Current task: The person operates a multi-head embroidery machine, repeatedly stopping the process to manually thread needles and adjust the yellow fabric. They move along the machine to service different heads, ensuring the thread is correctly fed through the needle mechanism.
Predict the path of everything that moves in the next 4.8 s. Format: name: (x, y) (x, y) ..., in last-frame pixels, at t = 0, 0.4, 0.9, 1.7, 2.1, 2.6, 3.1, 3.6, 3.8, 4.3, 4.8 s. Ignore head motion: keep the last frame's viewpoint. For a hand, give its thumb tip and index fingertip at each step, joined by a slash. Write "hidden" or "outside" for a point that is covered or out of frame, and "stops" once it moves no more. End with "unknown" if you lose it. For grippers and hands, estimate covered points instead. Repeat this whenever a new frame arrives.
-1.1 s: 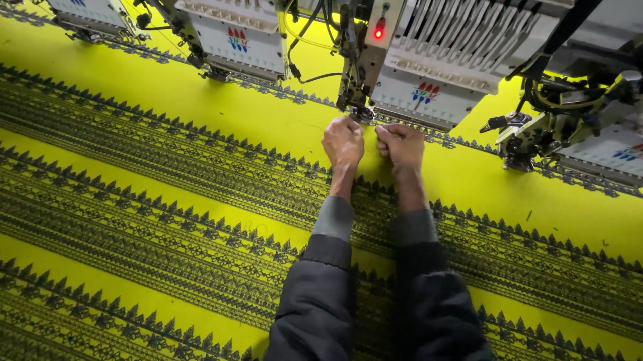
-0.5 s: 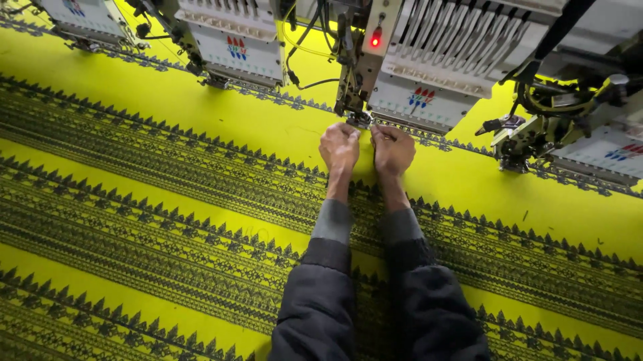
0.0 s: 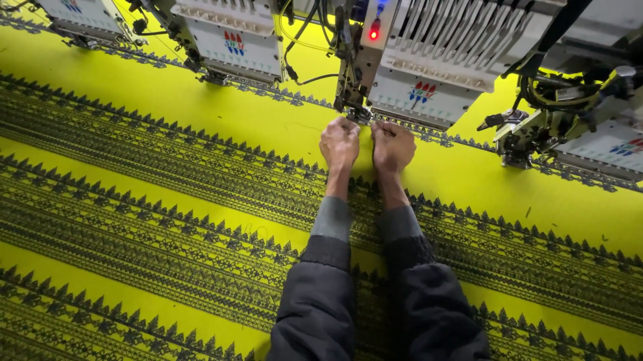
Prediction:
left hand: (357, 129)/(357, 128) (358, 130)/(357, 129) (360, 131)/(359, 129) (360, 131)/(360, 129) (364, 131)/(363, 129) (357, 126)/(364, 116) (361, 120)/(368, 112) (355, 121)/(357, 118) (355, 124)/(363, 117) stops

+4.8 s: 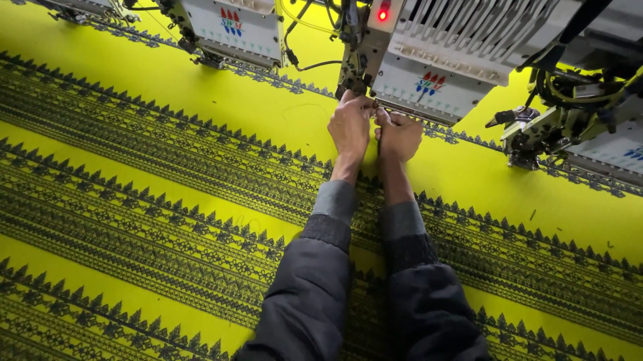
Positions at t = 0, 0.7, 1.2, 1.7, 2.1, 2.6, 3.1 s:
thin dark embroidery thread: (376, 109) (378, 110) (372, 112) (356, 109) (386, 117) (392, 112) hidden
left hand: (370, 111)/(374, 106) (372, 109)/(374, 106) (360, 107)/(360, 104) (333, 101)/(336, 101) (380, 117)/(387, 116) (388, 103)/(397, 91) (354, 124)/(352, 115)
right hand: (378, 112)/(385, 115) (378, 109)/(386, 113) (379, 115)/(383, 118) (381, 121)/(384, 123) (390, 118)/(390, 123) (394, 123)/(390, 126) (388, 118)/(387, 112)

